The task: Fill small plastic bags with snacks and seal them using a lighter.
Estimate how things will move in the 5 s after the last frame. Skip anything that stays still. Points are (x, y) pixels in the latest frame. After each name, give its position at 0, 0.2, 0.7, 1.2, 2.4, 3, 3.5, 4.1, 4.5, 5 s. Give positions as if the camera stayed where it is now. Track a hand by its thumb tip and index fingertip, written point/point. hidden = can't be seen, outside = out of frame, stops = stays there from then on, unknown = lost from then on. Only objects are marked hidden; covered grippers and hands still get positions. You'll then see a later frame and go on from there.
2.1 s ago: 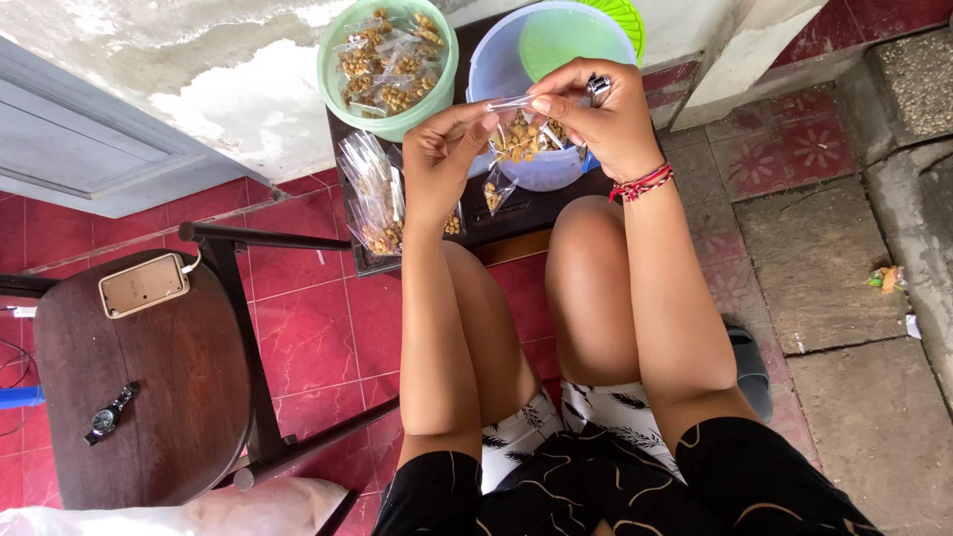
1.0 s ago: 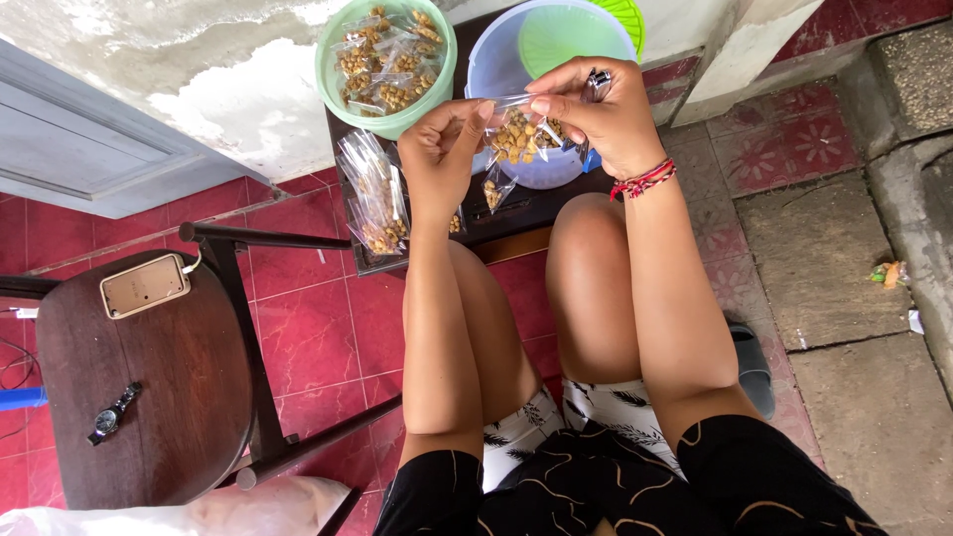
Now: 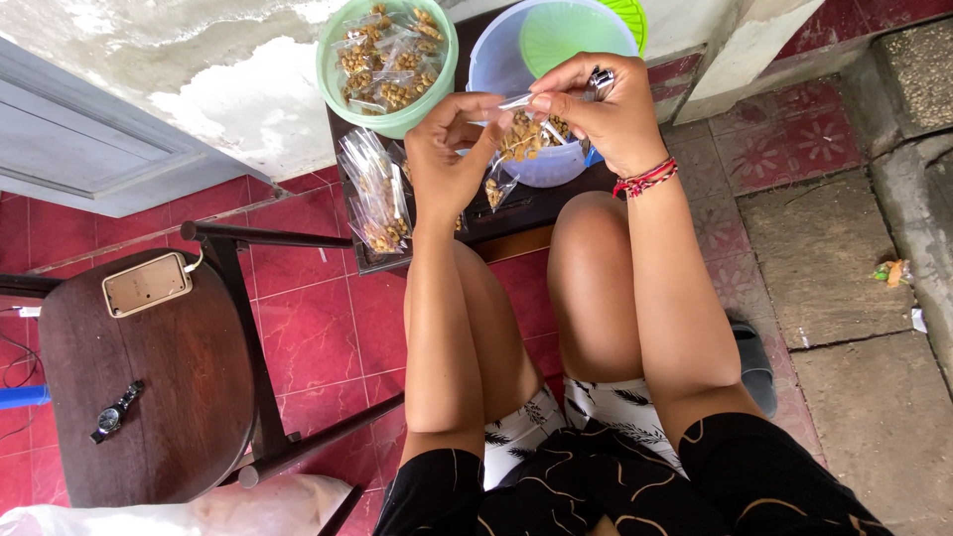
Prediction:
left hand: (507, 116)/(500, 105) (502, 117)/(508, 107) (496, 113)/(500, 108) (493, 111)/(499, 114) (492, 115)/(500, 99) (488, 113)/(497, 105) (479, 124)/(485, 101) (497, 137)/(505, 121) (497, 125)/(490, 101) (496, 115)/(496, 101)
right hand: (530, 94)/(534, 89) (527, 98)/(530, 97) (527, 96)/(525, 102) (527, 95)/(529, 100) (536, 97)/(529, 95) (528, 99)/(523, 95) (534, 108)/(528, 89) (549, 99)/(551, 101) (524, 104)/(527, 84) (525, 93)/(529, 90)

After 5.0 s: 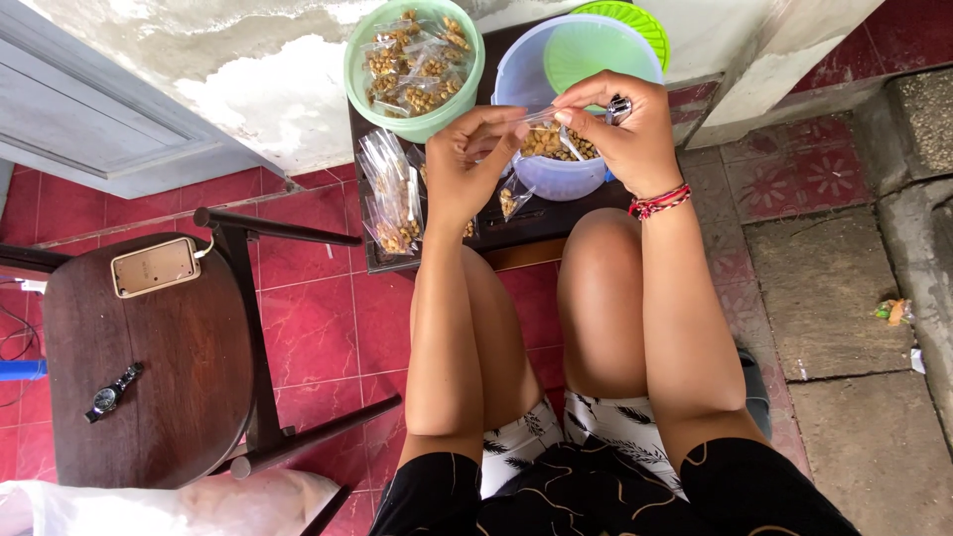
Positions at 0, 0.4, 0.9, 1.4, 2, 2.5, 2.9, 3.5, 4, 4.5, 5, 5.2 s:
small clear bag of nuts: (543, 137) (545, 140) (546, 140) (539, 138) (462, 107) (448, 106) (465, 109) (467, 110) (550, 143) stops
silver and blue stapler: (615, 121) (614, 124) (614, 122) (615, 121) (577, 187) (561, 130) (639, 61) (641, 48) (604, 74) (587, 87) stops
left hand: (524, 128)/(524, 114) (523, 128)/(527, 121) (525, 127)/(529, 118) (517, 119)/(516, 116) (428, 101)/(427, 94) (410, 104)/(407, 95) (430, 104)/(431, 96) (434, 105)/(433, 97) (532, 132)/(533, 121) (536, 130)/(537, 119) (549, 131)/(540, 106) (539, 129)/(536, 122)
right hand: (553, 109)/(557, 106) (559, 119)/(552, 109) (545, 114)/(559, 115) (549, 111)/(559, 114) (541, 203)/(547, 205) (550, 145)/(524, 122) (633, 71)/(620, 68) (619, 67)/(628, 33) (576, 105)/(589, 67) (564, 119)/(571, 92) stops

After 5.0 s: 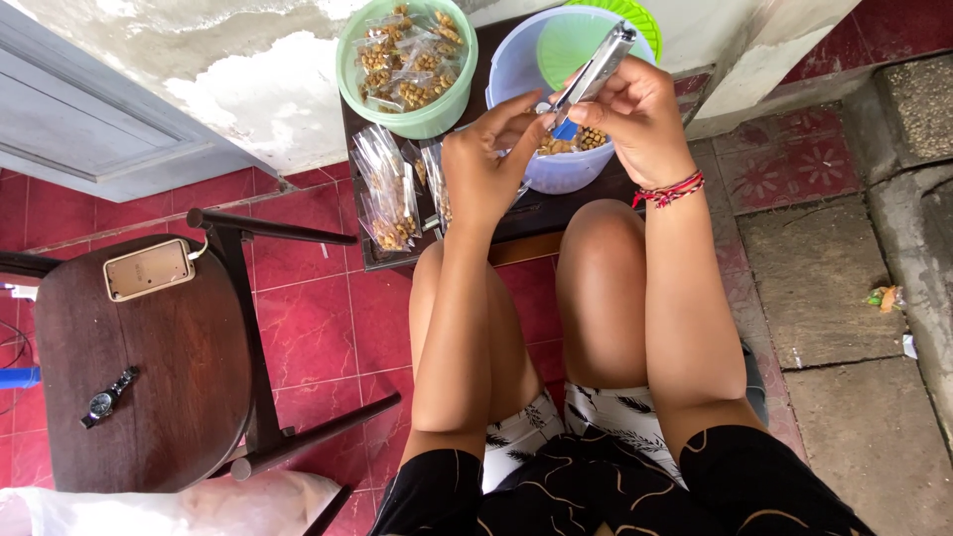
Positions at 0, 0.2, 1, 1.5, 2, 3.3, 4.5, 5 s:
small clear bag of nuts: (552, 137) (554, 134) (559, 140) (560, 140) (549, 138) (572, 147) (525, 122) (524, 124)
left hand: (548, 122)/(538, 97) (539, 120)/(535, 113) (542, 119)/(540, 118) (539, 118)/(542, 114) (575, 144)/(554, 138) (581, 138)/(523, 166) (535, 111)/(523, 120) (538, 110)/(521, 116)
right hand: (567, 111)/(576, 84) (568, 108)/(573, 85) (565, 113)/(573, 92) (566, 105)/(568, 90) (555, 110)/(557, 95) (565, 98)/(558, 95) (584, 77)/(575, 60) (571, 94)/(570, 79)

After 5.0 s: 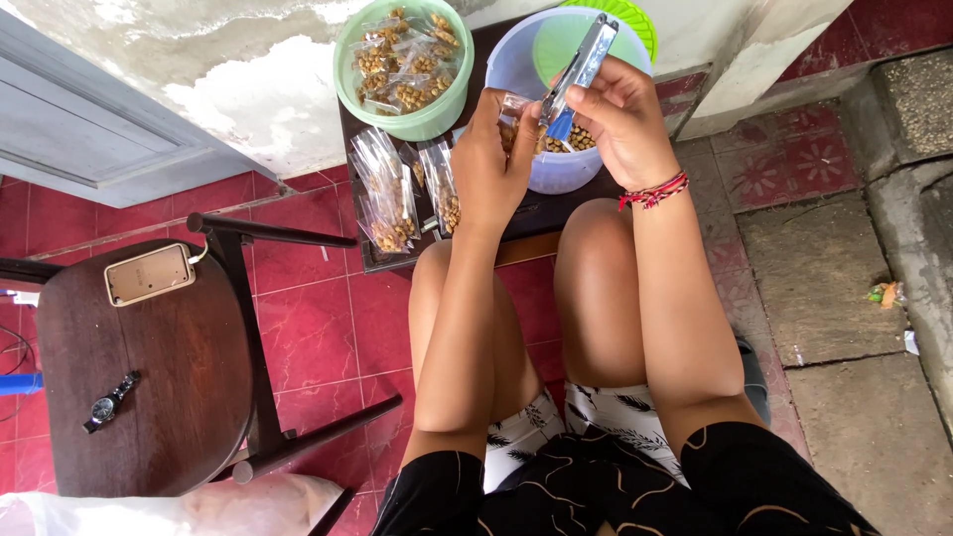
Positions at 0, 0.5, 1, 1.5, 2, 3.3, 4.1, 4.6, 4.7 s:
small clear bag of nuts: (520, 124) (527, 125) (530, 143) (532, 146) (540, 149) (527, 143) (539, 141) (547, 125) (545, 123)
silver and blue stapler: (579, 74) (584, 74) (571, 85) (574, 85) (579, 88) (567, 82) (591, 81) (622, 61) (637, 55)
left hand: (534, 109)/(517, 116) (539, 110)/(525, 116) (573, 144)/(556, 123) (571, 143)/(561, 136) (581, 145)/(566, 156) (562, 138)/(552, 153) (581, 140)/(534, 171) (563, 143)/(555, 132) (556, 134)/(549, 126)
right hand: (566, 93)/(565, 78) (566, 95)/(566, 80) (554, 108)/(558, 99) (553, 109)/(554, 58) (580, 73)/(568, 84) (544, 137)/(520, 96) (569, 83)/(532, 109) (612, 53)/(561, 53) (620, 45)/(600, 23)

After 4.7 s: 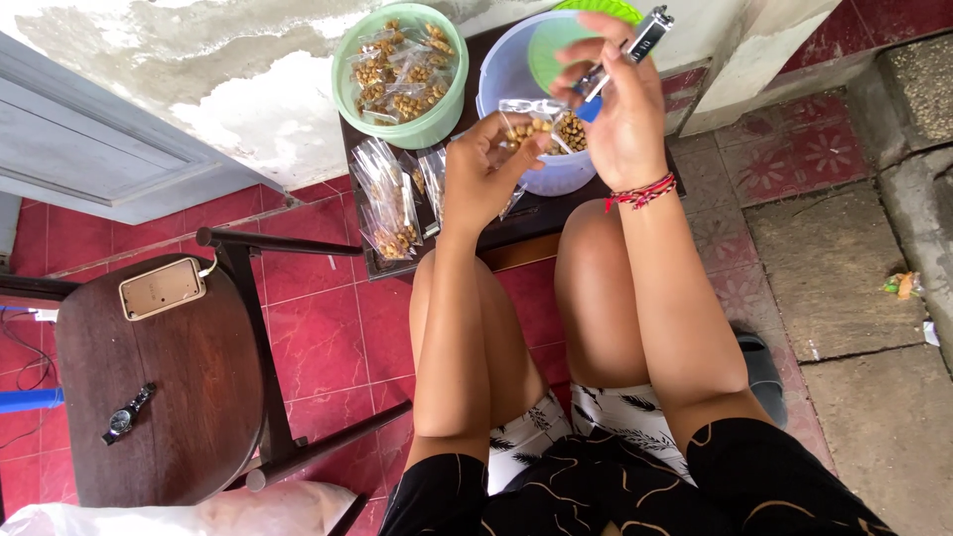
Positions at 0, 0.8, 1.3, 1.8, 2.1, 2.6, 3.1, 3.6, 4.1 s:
small clear bag of nuts: (533, 128) (515, 143) (520, 142) (511, 135) (505, 131) (497, 124) (510, 93) stops
silver and blue stapler: (619, 58) (551, 115) (553, 118) (547, 119) (548, 120) (547, 108) (578, 89) stops
left hand: (544, 139)/(538, 131) (486, 112)/(500, 139) (494, 117)/(505, 147) (494, 116)/(505, 148) (496, 117)/(506, 147) (466, 105)/(484, 125) (509, 119)/(499, 103) stops
right hand: (601, 50)/(582, 28) (511, 108)/(526, 122) (519, 100)/(537, 129) (517, 99)/(542, 132) (521, 97)/(544, 133) (504, 120)/(518, 120) (529, 94)/(534, 94) (524, 107)/(533, 102) (530, 103)/(540, 93)

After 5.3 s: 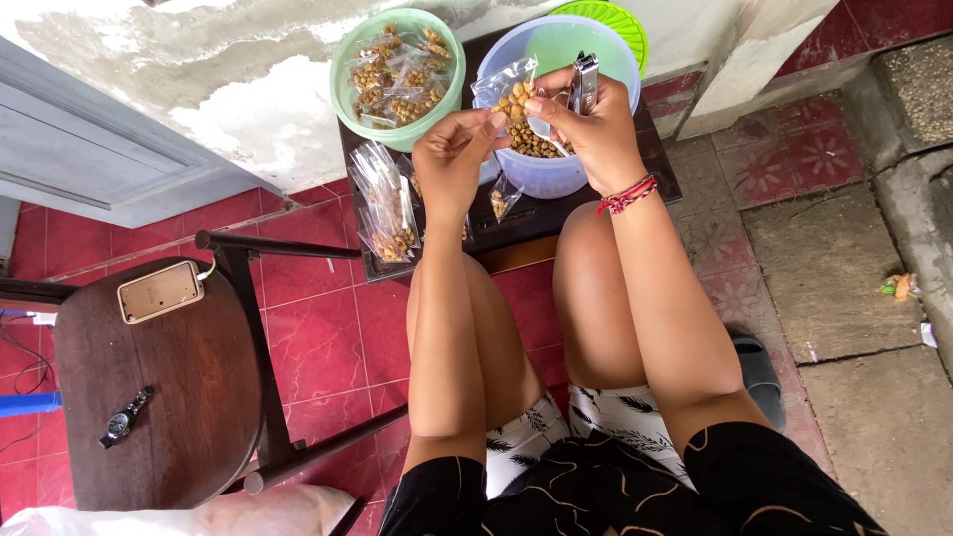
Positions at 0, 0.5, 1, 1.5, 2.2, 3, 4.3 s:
small clear bag of nuts: (509, 92) (511, 91) (512, 91) (477, 95) (415, 50) hidden hidden
silver and blue stapler: (584, 86) (587, 81) (588, 81) (575, 91) (574, 84) (578, 72) (595, 68)
small clear bag of nuts: (503, 198) (503, 198) (503, 198) (503, 198) (503, 198) (503, 198) (473, 122)
left hand: (499, 121)/(495, 117) (504, 121)/(503, 117) (499, 118)/(502, 115) (466, 130)/(475, 122) (404, 58)/(400, 51) (484, 143)/(462, 156) (463, 135)/(455, 135)
right hand: (529, 99)/(538, 93) (534, 94)/(539, 91) (536, 93)/(544, 91) (534, 100)/(530, 92) (543, 85)/(540, 94) (545, 71)/(544, 78) (567, 74)/(547, 69)

